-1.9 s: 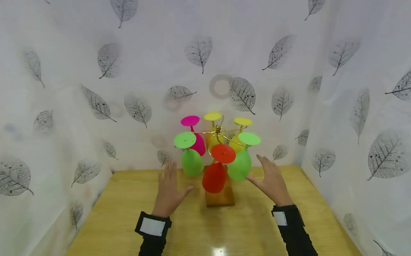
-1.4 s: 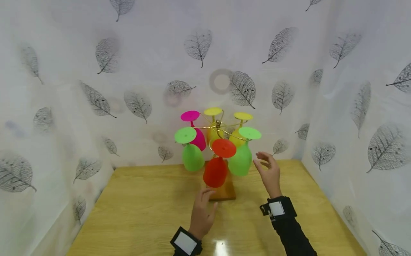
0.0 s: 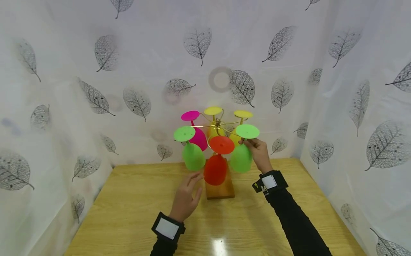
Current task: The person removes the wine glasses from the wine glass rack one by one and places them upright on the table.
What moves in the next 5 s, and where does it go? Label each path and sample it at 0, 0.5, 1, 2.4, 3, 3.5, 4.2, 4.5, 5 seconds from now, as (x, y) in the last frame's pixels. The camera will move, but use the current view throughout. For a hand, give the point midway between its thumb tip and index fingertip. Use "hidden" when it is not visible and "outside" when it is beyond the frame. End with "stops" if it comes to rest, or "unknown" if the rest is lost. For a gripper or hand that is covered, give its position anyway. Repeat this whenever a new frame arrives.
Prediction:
green plastic wine glass: (243, 151) (238, 148) (245, 149) (256, 157) (249, 182) (244, 206) (251, 202) (251, 196) (246, 191)
left hand: (203, 182) (203, 184) (203, 185) (213, 174) (252, 171) (237, 172) (232, 182) (233, 190) (230, 193)
right hand: (242, 139) (238, 136) (244, 137) (256, 145) (249, 167) (241, 178) (245, 181) (247, 188) (247, 189)

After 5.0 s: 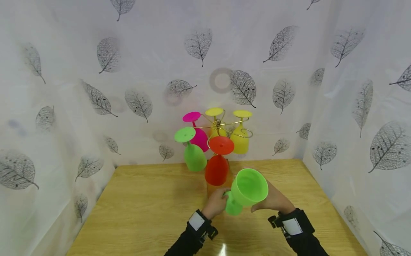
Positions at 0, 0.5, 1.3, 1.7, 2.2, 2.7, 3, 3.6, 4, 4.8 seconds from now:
green plastic wine glass: (246, 192) (247, 192) (254, 157) (257, 162) (260, 164) (259, 165) stops
left hand: (230, 194) (231, 197) (227, 206) (223, 206) (223, 207) (224, 208) (219, 206) (200, 178) (207, 181) (204, 188)
right hand: (247, 191) (247, 190) (259, 154) (261, 156) (263, 159) (263, 161) (273, 159) (264, 170) (236, 159) (223, 146)

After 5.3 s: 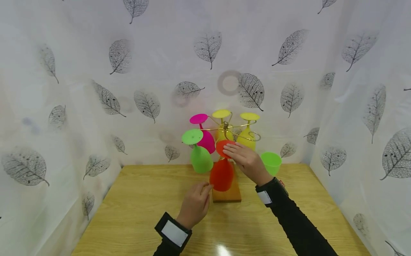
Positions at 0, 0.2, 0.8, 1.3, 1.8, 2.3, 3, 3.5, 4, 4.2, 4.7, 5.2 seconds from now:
red plastic wine glass: (222, 169) (223, 170) (218, 166) (220, 160) (234, 164) (235, 184) (231, 208) (231, 204) (226, 195) (224, 195) stops
left hand: (211, 191) (211, 191) (210, 191) (209, 192) (211, 192) (212, 193) (225, 198) (231, 202) (229, 195) (226, 195) (226, 194) (225, 190)
right hand: (226, 155) (225, 153) (215, 149) (219, 142) (234, 145) (241, 162) (234, 178) (228, 189) (230, 182) (234, 177) (225, 188) (223, 191)

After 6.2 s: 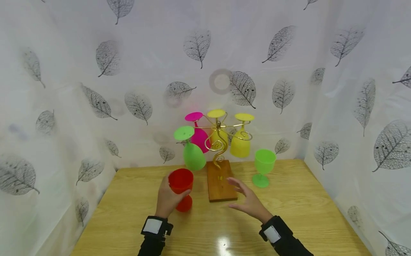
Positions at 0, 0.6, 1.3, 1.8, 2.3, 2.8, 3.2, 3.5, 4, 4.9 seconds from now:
red plastic wine glass: (182, 188) (165, 179) (160, 176) stops
left hand: (181, 181) (163, 172) (156, 170) (154, 168) (191, 179) (216, 195) (217, 199) (214, 201) (209, 201) (210, 199)
right hand: (228, 191) (237, 193) (243, 193) (245, 194) (242, 193) (252, 174) (259, 132) (256, 122) (248, 120) (250, 118)

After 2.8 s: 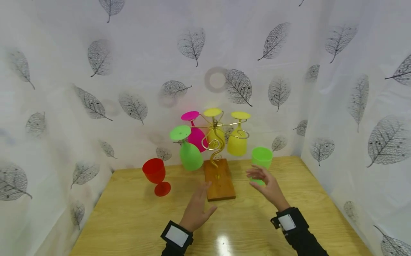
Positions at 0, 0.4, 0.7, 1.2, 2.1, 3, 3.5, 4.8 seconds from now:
yellow plastic wine glass: (238, 137) (238, 137) (238, 137) (236, 138) (238, 138) (232, 130) (245, 133) (246, 174)
left hand: (214, 194) (215, 199) (212, 201) (207, 201) (208, 199) (206, 206) (206, 184) (218, 178)
right hand: (250, 173) (256, 131) (252, 120) (245, 118) (247, 117) (238, 108) (253, 113) (259, 153)

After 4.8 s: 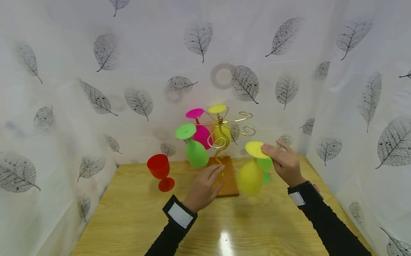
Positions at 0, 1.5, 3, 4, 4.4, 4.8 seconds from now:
yellow plastic wine glass: (252, 173) (227, 212) (227, 188) (251, 184) (274, 179) (277, 181)
left hand: (223, 176) (223, 177) (226, 191) (222, 187) stops
right hand: (265, 152) (232, 176) (237, 175) (252, 175) (275, 171) (278, 173)

